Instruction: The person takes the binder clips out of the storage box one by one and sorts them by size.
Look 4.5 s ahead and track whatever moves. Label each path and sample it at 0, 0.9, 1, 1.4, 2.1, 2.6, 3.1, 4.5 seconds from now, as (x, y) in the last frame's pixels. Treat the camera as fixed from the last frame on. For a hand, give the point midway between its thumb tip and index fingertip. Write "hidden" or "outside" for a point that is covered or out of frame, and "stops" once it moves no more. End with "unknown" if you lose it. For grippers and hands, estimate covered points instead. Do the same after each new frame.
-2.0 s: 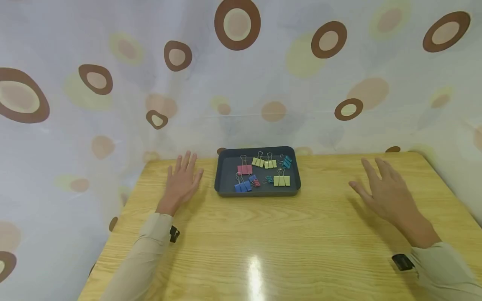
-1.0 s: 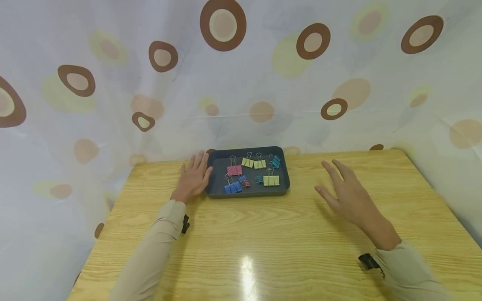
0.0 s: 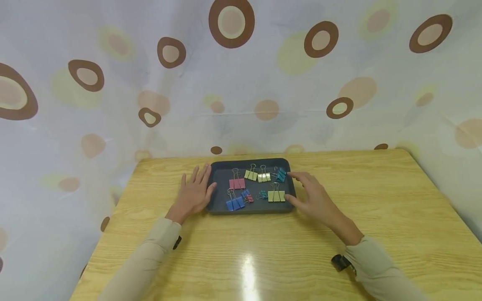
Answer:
dark gray plastic tray: (251, 186) (251, 206) stops
large yellow binder clip: (276, 196) (276, 196) (278, 217) (278, 219) (279, 215) (289, 205) (304, 190) (311, 179)
left hand: (219, 173) (214, 192) stops
right hand: (290, 183) (281, 208) (280, 209) (281, 215) (282, 209) (291, 199) (306, 185) (315, 176)

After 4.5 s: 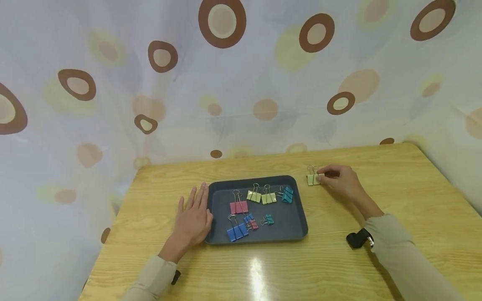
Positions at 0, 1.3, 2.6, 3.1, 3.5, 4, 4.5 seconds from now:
right hand: (319, 175) (326, 170) (277, 196) (257, 197) (249, 201) (246, 206) (245, 206)

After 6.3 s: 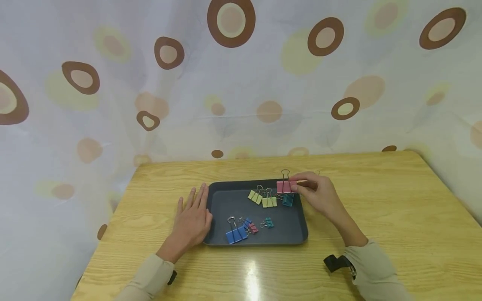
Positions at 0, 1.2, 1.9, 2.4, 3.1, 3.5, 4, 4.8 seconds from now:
large pink binder clip: (286, 187) (337, 175) (342, 183) stops
right hand: (294, 182) (345, 172) (350, 179) (349, 178) (355, 173) (347, 169) (326, 175) (288, 192)

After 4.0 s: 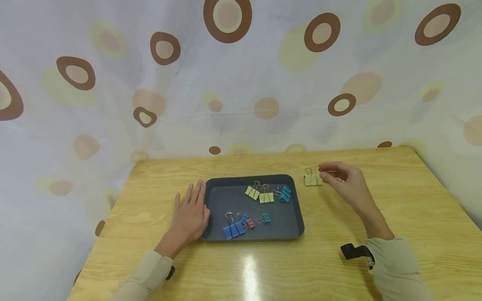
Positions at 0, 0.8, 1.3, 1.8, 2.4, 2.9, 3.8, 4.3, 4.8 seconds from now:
medium yellow binder clip: (267, 197) (267, 197) (267, 197) (263, 197) (262, 199) (263, 195) (273, 187) (285, 187) (300, 188)
right hand: (322, 170) (284, 188) (273, 193) (268, 192) (266, 195) (267, 192) (278, 186) (290, 187) (305, 187)

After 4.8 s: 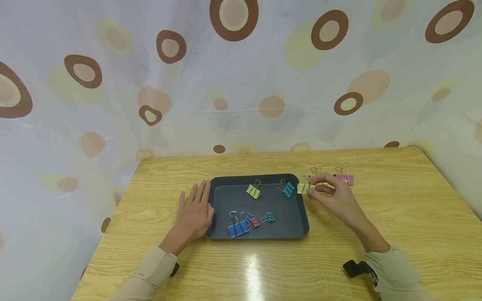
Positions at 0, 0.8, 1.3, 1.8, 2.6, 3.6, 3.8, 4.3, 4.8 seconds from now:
medium yellow binder clip: (305, 188) (324, 196) (324, 200) stops
right hand: (310, 187) (330, 192) (328, 195) (328, 196) (334, 185) (313, 187) (305, 190) (279, 191) (266, 192)

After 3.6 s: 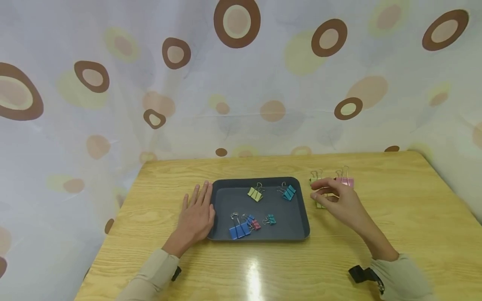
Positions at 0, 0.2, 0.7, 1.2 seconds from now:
right hand: (314, 190) (306, 193) (280, 193) (267, 195)

